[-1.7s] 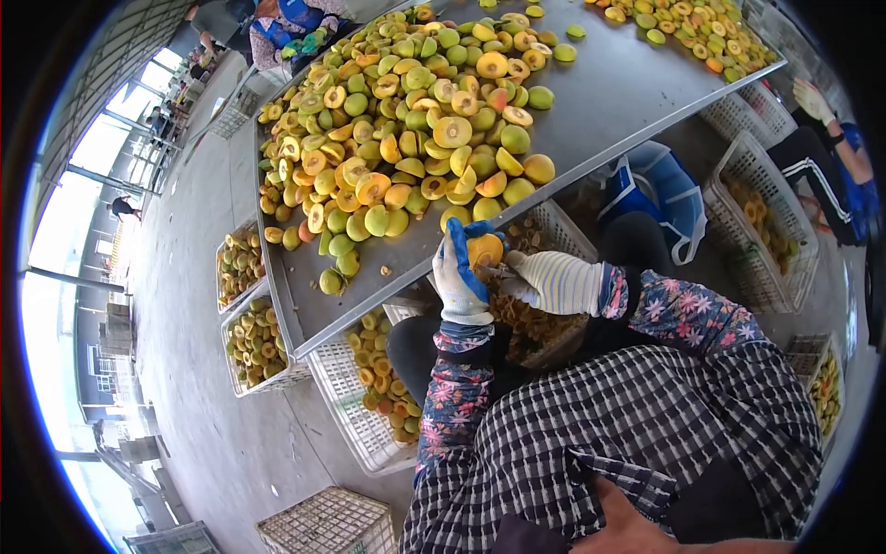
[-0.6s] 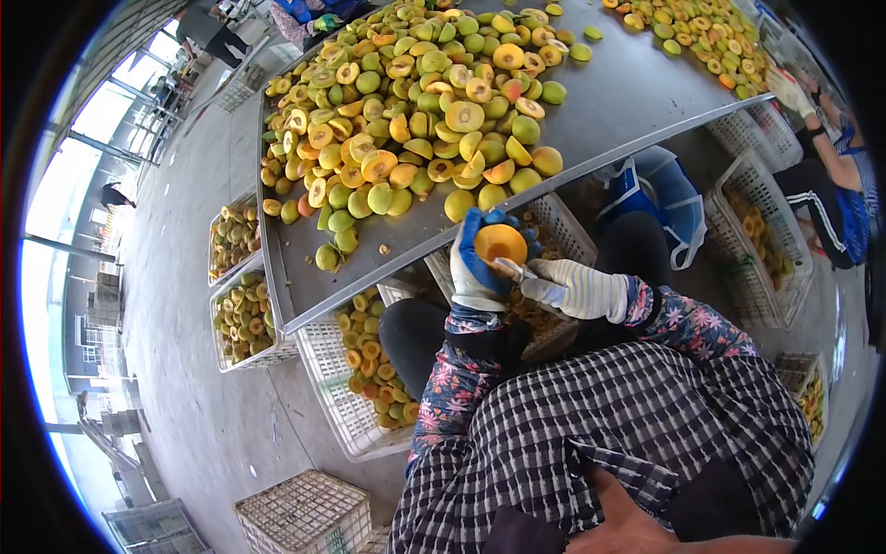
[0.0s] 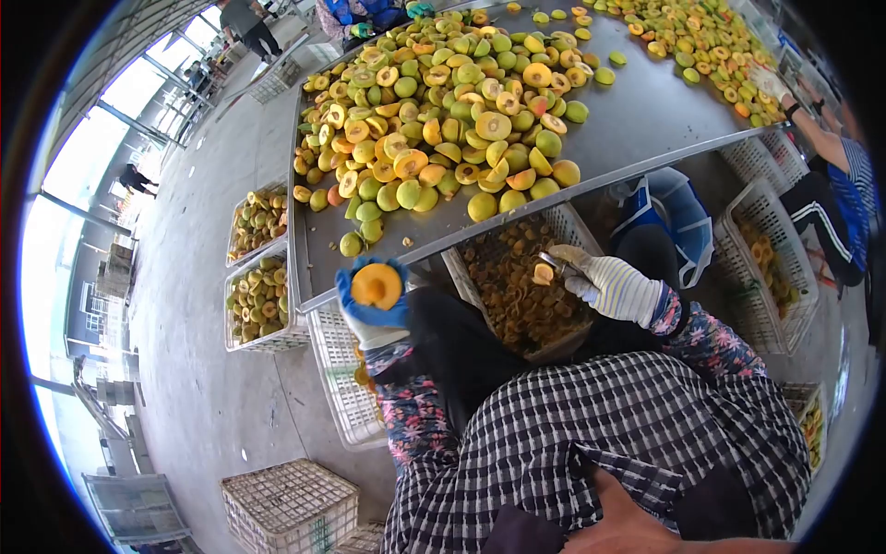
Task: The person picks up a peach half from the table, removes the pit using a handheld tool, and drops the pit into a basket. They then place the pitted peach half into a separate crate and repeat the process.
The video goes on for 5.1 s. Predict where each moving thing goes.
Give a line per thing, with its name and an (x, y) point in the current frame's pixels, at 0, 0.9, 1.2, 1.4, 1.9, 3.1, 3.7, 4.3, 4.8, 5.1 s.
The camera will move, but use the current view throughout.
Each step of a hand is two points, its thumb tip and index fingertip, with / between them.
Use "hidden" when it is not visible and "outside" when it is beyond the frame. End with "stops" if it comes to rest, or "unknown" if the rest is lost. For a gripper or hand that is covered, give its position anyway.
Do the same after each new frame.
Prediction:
metal pitting tool: (552, 262) hidden hidden hidden hidden (490, 197) (494, 194) (498, 222) (508, 223) (507, 220)
yellow peach half: hidden hidden hidden hidden (485, 169) (476, 201) (476, 198) (486, 211) (490, 207) (493, 207)
left hand: (340, 275)/(358, 265) (359, 252)/(362, 238) (464, 170)/(461, 170) (509, 160)/(487, 162) (481, 159)/(484, 162) (439, 181)/(463, 174) (439, 181)/(462, 175) (441, 193)/(480, 188) (448, 186)/(486, 184) (465, 182)/(488, 183)
right hand: (567, 287)/(556, 257) (808, 352)/(804, 314) (807, 318)/(791, 282) (800, 280)/(774, 245) (800, 243)/(765, 215) (497, 218)/(491, 201) (503, 213)/(504, 195) (506, 234)/(510, 220) (514, 234)/(510, 223) (509, 227)/(502, 221)

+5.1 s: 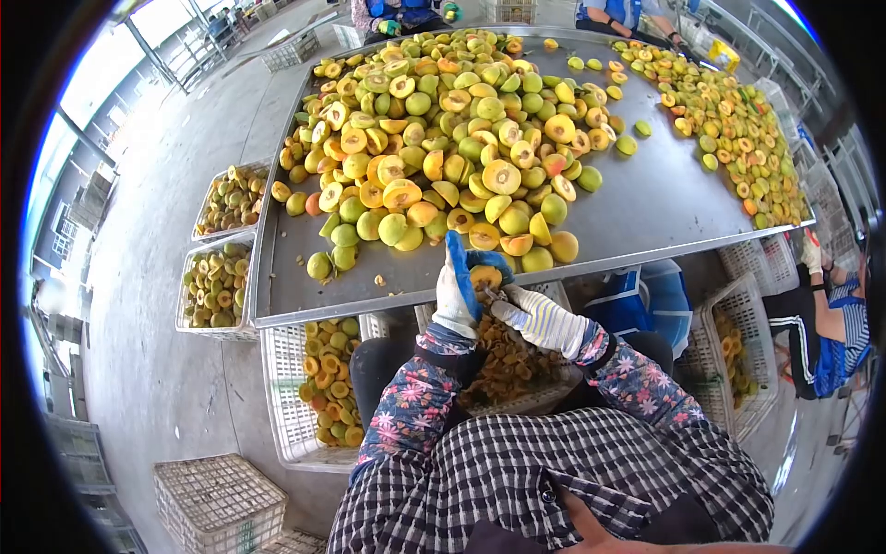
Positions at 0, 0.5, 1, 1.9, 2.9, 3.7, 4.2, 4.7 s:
metal pitting tool: (496, 296) (499, 300) (508, 303) (546, 280) (544, 270) (522, 276) (513, 290) (513, 296)
yellow-green peach half: (478, 268) (478, 268) (478, 268) (478, 268) (470, 245) (505, 270) (496, 281) (505, 282)
left hand: (462, 246)/(485, 248) (473, 240)/(497, 261) (472, 239)/(497, 249) (450, 281)/(452, 294) (450, 224)/(476, 217) (503, 262)/(506, 241) (496, 266)/(501, 256) (487, 251)/(510, 260)
right hand: (497, 306)/(489, 294) (498, 314)/(500, 303) (511, 308)/(517, 336) (554, 301)/(547, 281) (547, 296)/(549, 288) (529, 303)/(540, 286) (522, 316)/(531, 294) (515, 311)/(516, 299)

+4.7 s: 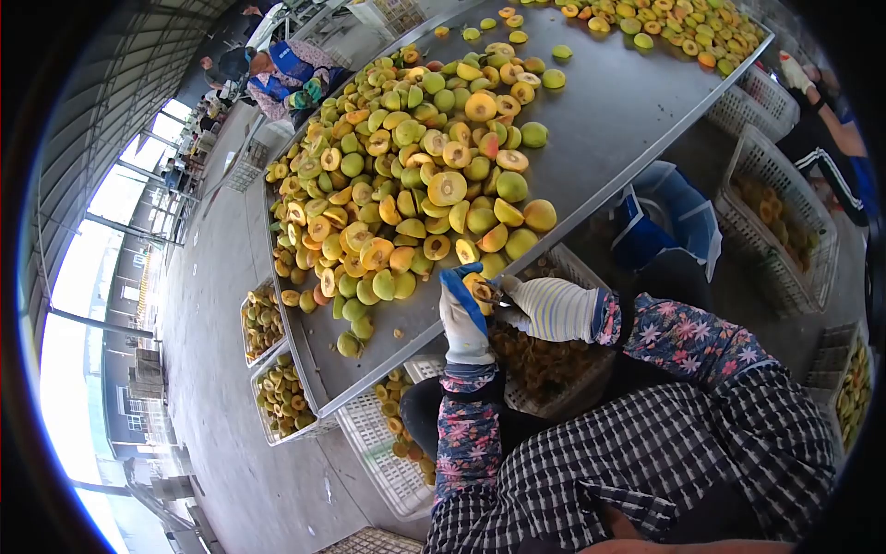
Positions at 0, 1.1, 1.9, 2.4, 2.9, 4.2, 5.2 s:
metal pitting tool: (498, 298) (492, 315) (481, 334) (528, 318) (529, 298) (497, 304) (498, 310)
yellow-green peach half: (478, 292) (479, 301) (438, 307) hidden hidden hidden hidden
yellow peach half: (467, 251) (467, 251) (467, 251) (467, 251) (462, 268) (474, 296) (473, 301)
left hand: (440, 276)/(478, 268) (441, 271)/(475, 274) (390, 290)/(425, 282) (398, 301)/(389, 285) (464, 272)/(446, 254) (464, 285)/(470, 275) (435, 285)/(459, 273)
right hand: (505, 312)/(504, 299) (507, 329)/(502, 317) (508, 347)/(503, 337) (555, 329)/(531, 313) (541, 311)/(532, 288) (509, 321)/(501, 300) (503, 325)/(501, 311)

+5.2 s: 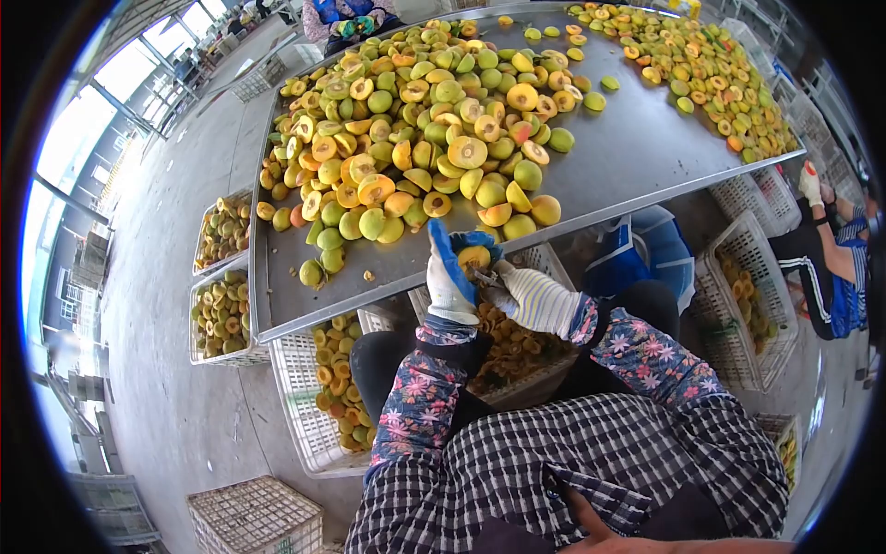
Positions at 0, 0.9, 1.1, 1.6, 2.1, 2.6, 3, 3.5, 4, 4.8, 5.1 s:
metal pitting tool: (487, 278) (481, 287) (479, 283) (485, 282) (517, 281) (523, 262) (563, 197) (509, 225) (488, 266) (486, 279) (484, 283)
yellow peach half: (473, 259) (477, 266) (477, 263) (479, 258) (362, 293) hidden hidden hidden hidden hidden hidden
orange-blushed peach half: (494, 215) (494, 215) (494, 215) (494, 215) (494, 215) (495, 211) (504, 210) (478, 259) (474, 257) (470, 264) (473, 269)
left hand: (446, 230)/(469, 228) (437, 227)/(475, 247) (434, 228)/(474, 248) (429, 223)/(474, 236) (340, 263)/(358, 270) (499, 224)/(479, 197) (514, 232)/(505, 203) (438, 232)/(467, 223) (472, 247)/(459, 236) (435, 243)/(462, 240) (439, 239)/(467, 245)
right hand: (489, 295)/(489, 281) (485, 305)/(483, 298) (483, 307)/(482, 301) (490, 299)/(482, 308) (534, 303)/(537, 297) (540, 283)/(535, 281) (561, 210)/(547, 221) (505, 251)/(504, 241) (495, 290)/(502, 264) (490, 296)/(492, 276) (488, 301)/(483, 289)

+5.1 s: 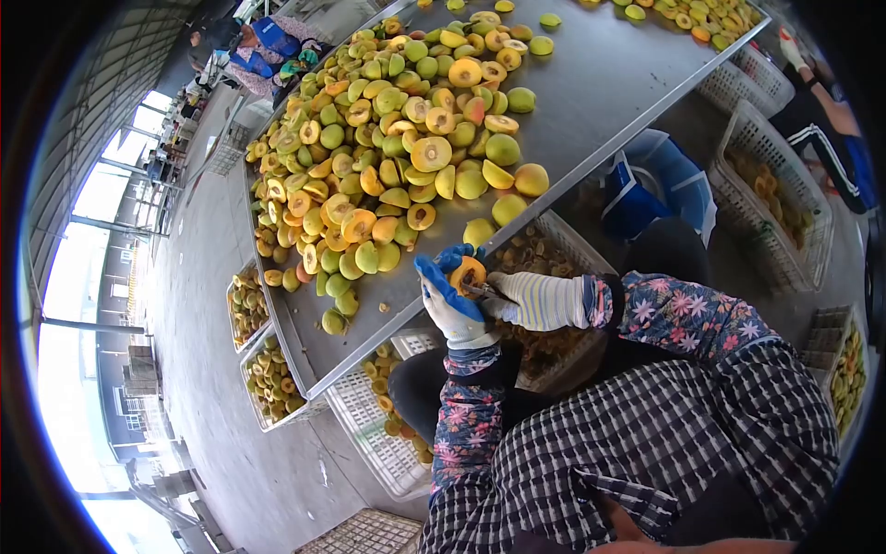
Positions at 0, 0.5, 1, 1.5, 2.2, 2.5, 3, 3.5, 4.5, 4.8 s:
metal pitting tool: (482, 288) (482, 289) (480, 295) (532, 305) (518, 279) (509, 282) (517, 283) (483, 248) (468, 258) (476, 258)
yellow-green peach half: (479, 233) (479, 233) (479, 233) (479, 233) (460, 233) (451, 225) (474, 215) (432, 250) (467, 248) (460, 253)
left hand: (417, 265)/(450, 258) (422, 247)/(455, 259) (411, 257)/(443, 263) (358, 295)/(354, 289) (454, 216)/(452, 208) (409, 224)/(404, 217) (485, 220)/(458, 206) (380, 249)/(419, 224) (433, 244)/(448, 224) (417, 252)/(440, 228)
right hand: (491, 305)/(484, 293) (485, 302)/(496, 321) (494, 302)/(511, 332) (551, 317)/(539, 293) (552, 292)/(511, 266) (541, 294)/(507, 271) (534, 291)/(520, 270) (496, 272)/(495, 258) (482, 278)/(484, 254) (490, 276)/(492, 246)

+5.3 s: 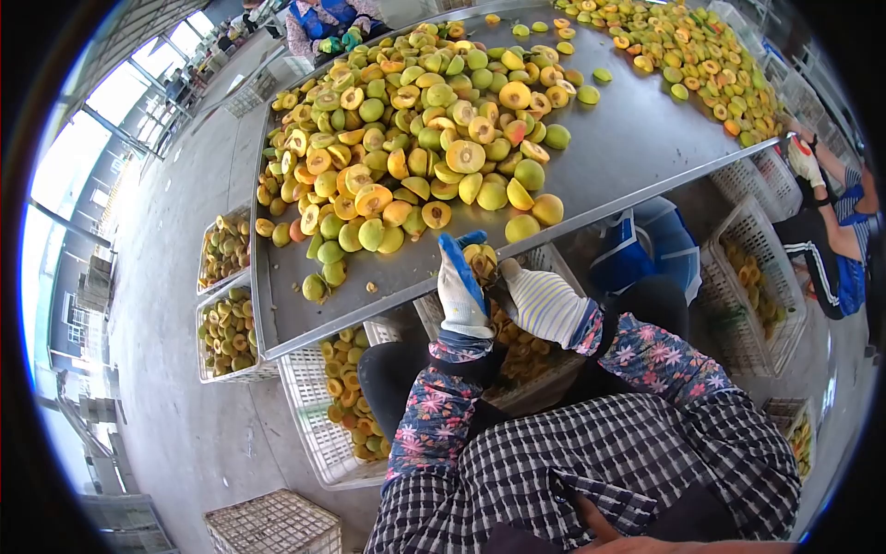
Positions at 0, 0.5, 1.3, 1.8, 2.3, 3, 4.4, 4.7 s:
metal pitting tool: (494, 277) (495, 288) (494, 285) (500, 296) (511, 316) (490, 255) (479, 290) (478, 285)
yellow-green peach half: (479, 260) (479, 267) (484, 272) (427, 281) hidden hidden hidden hidden
green-skinned peach half: (372, 234) (372, 234) (372, 234) (372, 234) (372, 234) (445, 252) (470, 278) (472, 271)
left hand: (441, 238)/(477, 238) (442, 242)/(478, 244) (460, 233)/(494, 253) (408, 243)/(436, 254) (373, 242)/(352, 223) (407, 219)/(448, 215) (433, 237)/(472, 254) (435, 241)/(467, 247)
right hand: (503, 297)/(504, 270) (500, 302)/(501, 282) (493, 302)/(496, 293) (519, 312)/(524, 316) (539, 332)/(531, 316) (505, 286)/(506, 262) (488, 297)/(480, 310) (491, 301)/(485, 290)

